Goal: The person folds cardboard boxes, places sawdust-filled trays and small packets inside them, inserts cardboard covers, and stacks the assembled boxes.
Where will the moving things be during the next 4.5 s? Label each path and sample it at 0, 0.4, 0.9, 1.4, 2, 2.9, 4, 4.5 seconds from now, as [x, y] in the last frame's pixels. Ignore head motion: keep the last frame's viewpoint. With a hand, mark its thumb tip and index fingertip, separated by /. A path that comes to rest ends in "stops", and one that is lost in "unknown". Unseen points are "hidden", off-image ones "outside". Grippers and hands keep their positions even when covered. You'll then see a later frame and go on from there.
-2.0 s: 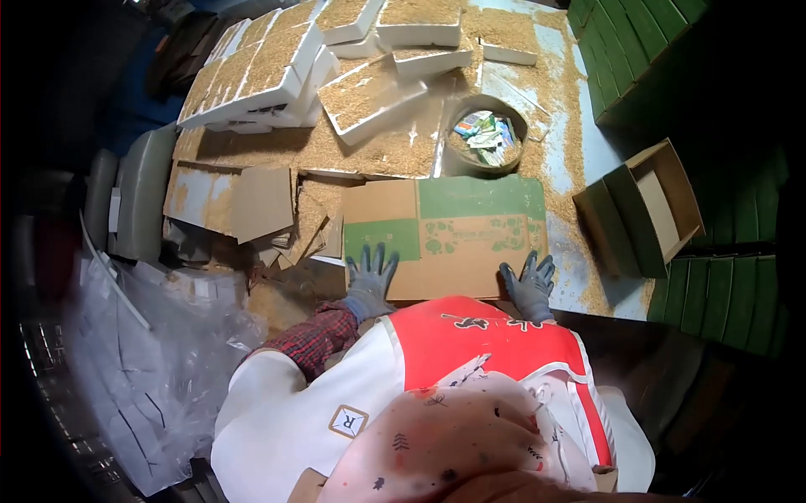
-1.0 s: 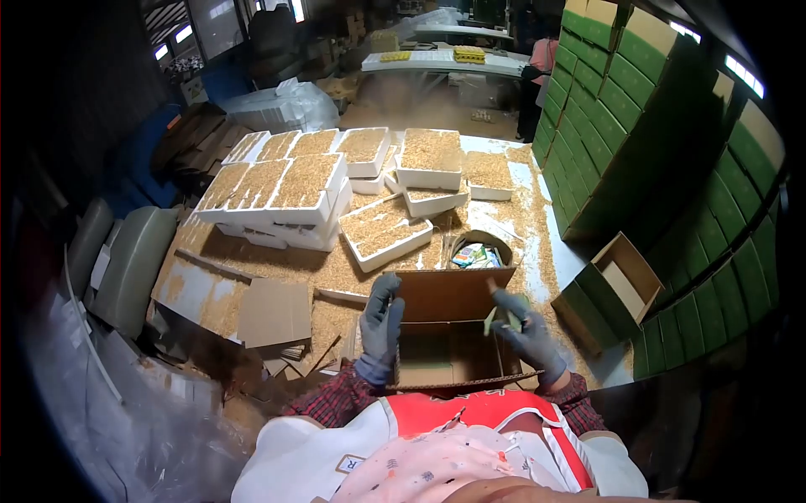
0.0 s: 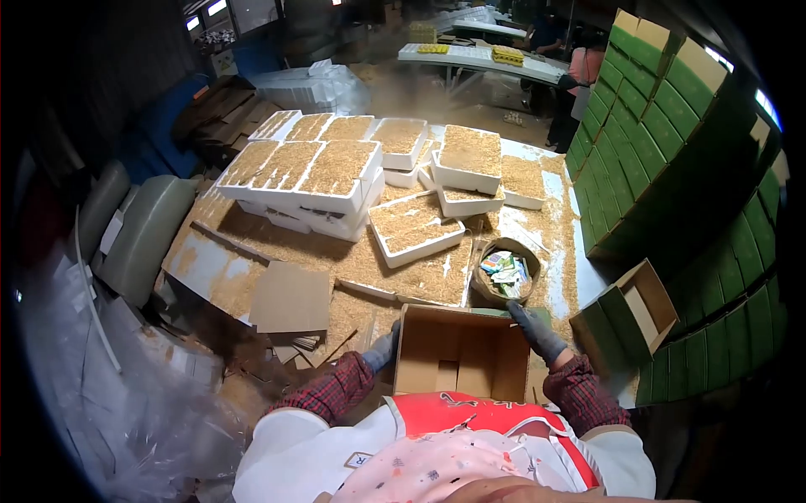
green and brown cardboard box: [462, 356] [467, 345] [462, 341] [442, 335] [465, 348] [478, 350] [478, 350] [486, 349]
sawdust-filled white foam tray: [470, 157] [469, 155] [480, 187] [509, 340] [454, 356] [474, 354] hidden hidden
brown cardboard cover sheet: [292, 297] [292, 297] [292, 297] [292, 297] [292, 297] [325, 266] [476, 351] [661, 299]
left hand: [401, 323]/[405, 326] [413, 335]/[403, 314] [416, 329]/[405, 311] [419, 321]/[412, 306] [422, 330]/[417, 310] [315, 295]/[305, 284] [456, 379]/[462, 368] [454, 351]/[443, 337]
right hand: [513, 304]/[507, 309] [495, 168]/[499, 177] [510, 230]/[511, 203] [572, 308]/[551, 300] [512, 338]/[507, 321] [502, 258]/[503, 257] [495, 368]/[498, 354] [525, 352]/[536, 339]

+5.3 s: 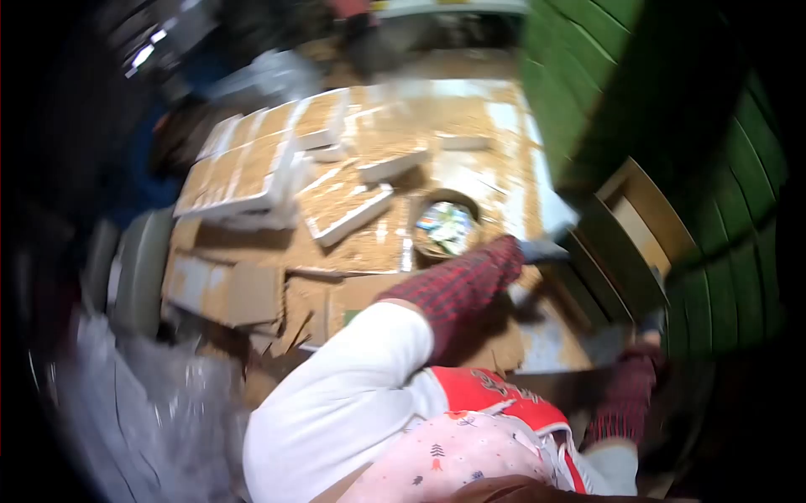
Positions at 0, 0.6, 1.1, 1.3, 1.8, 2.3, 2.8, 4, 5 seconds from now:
green and brown cardboard box: [371, 302] [371, 302] [390, 328] [375, 336] [341, 360] [343, 342] [338, 317] [374, 308] [398, 317]
sawdust-filled white foam tray: [388, 141] [388, 141] [388, 141] [388, 141] [388, 141] [388, 141] [388, 141] [404, 217] [410, 326]
left hand: [570, 252]/[574, 238] [523, 263]/[511, 242] [381, 375]/[392, 345] [368, 375]/[384, 356] [332, 353]/[354, 322] [418, 337]/[425, 316] [306, 296]/[328, 269] [334, 298]/[333, 283] [294, 277]/[264, 265]
right hand: [642, 275]/[643, 266] [578, 314]/[585, 316] [479, 344]/[502, 335] [525, 300]/[517, 304] [446, 280]/[463, 249] [436, 403]/[416, 334] [451, 303]/[440, 265] [455, 189]/[443, 189] [438, 307]/[441, 298]

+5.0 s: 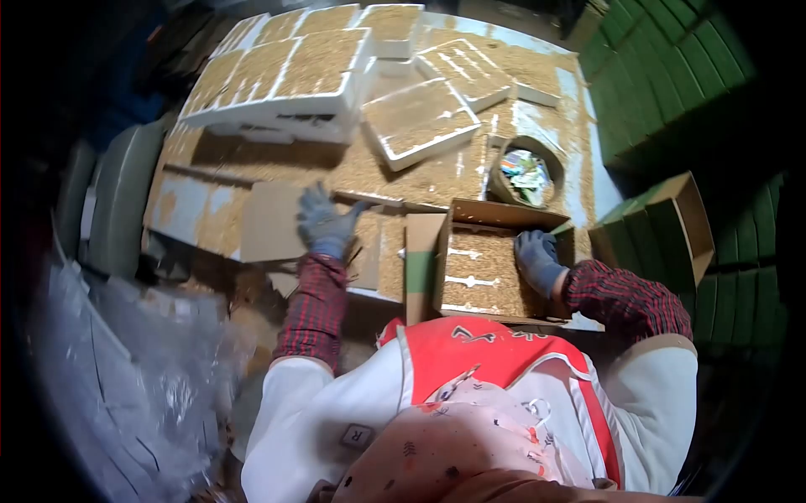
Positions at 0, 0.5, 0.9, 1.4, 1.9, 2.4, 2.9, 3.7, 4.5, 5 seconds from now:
green and brown cardboard box: [497, 264] [497, 264] [497, 264] [497, 264] [501, 272] [593, 268] [722, 246] [710, 221] stops
green and brown cardboard box: [480, 269] [480, 269] [480, 269] [480, 269] [480, 269] [480, 269] [480, 269] [486, 276] [450, 335] [485, 298]
brown cardboard cover sheet: [277, 221] [274, 222] [391, 158] [494, 256] [498, 255] [498, 255] [498, 255] hidden hidden hidden
left hand: [362, 204]/[319, 186] [299, 206]/[290, 197] [389, 233]/[394, 203] [467, 295]/[468, 291] [455, 244]/[458, 228] [548, 241]/[538, 215] [651, 225]/[661, 198] [433, 331]/[431, 281] [424, 302]/[452, 267] [498, 297]/[512, 270]
right hand: [526, 257]/[528, 248] [514, 165]/[516, 156] [558, 181]/[557, 167] [549, 296]/[549, 276] [578, 254]/[567, 243] [632, 287]/[635, 262] [715, 295]/[720, 283] [541, 294]/[553, 284] [559, 261]/[573, 227] [567, 332]/[559, 277]

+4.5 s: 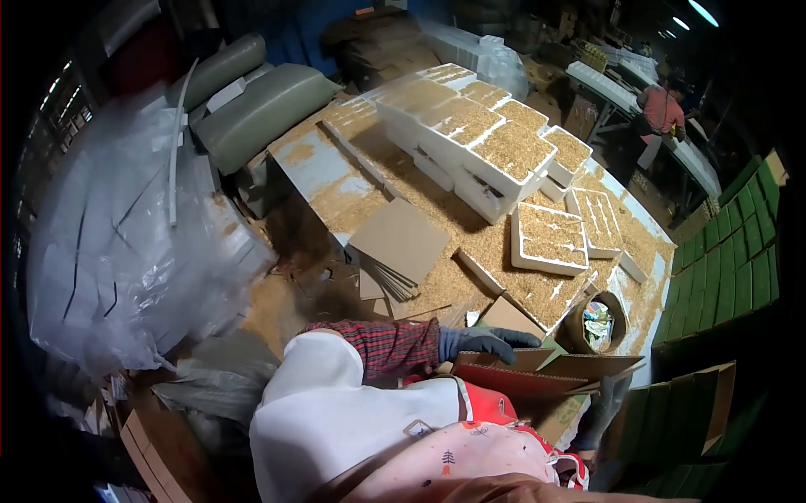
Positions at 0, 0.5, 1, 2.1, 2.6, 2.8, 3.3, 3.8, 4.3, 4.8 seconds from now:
green and brown cardboard box: [542, 380] [555, 368] [566, 358] [535, 350] [510, 348] [506, 327] [530, 367] stops
sawdust-filled white foam tray: [549, 238] [549, 238] [549, 238] [542, 243] [582, 369] [548, 364] [523, 374] stops
brown cardboard cover sheet: [398, 240] [398, 240] [398, 240] [398, 240] [398, 240] [398, 240] [398, 240] [404, 239] [407, 239] [466, 232]
small printed packet: hidden hidden hidden hidden hidden hidden hidden [607, 305] [608, 311] [541, 372]
left hand: [516, 359]/[540, 348] [546, 392]/[565, 379] [532, 265]/[550, 294] [506, 329]/[496, 307] [514, 319]/[505, 304] [517, 324]/[512, 303] [503, 340]/[511, 309] [443, 269]/[414, 236] [436, 265]/[413, 240] [455, 258]/[457, 246]
right hand: [605, 383]/[625, 363] [587, 434]/[598, 395] [638, 394]/[630, 358] [572, 267]/[572, 253] [622, 390]/[625, 368] [586, 389]/[600, 365] [545, 382]/[554, 363] [607, 306]/[607, 308] [610, 318]/[612, 313] [605, 384]/[621, 370]

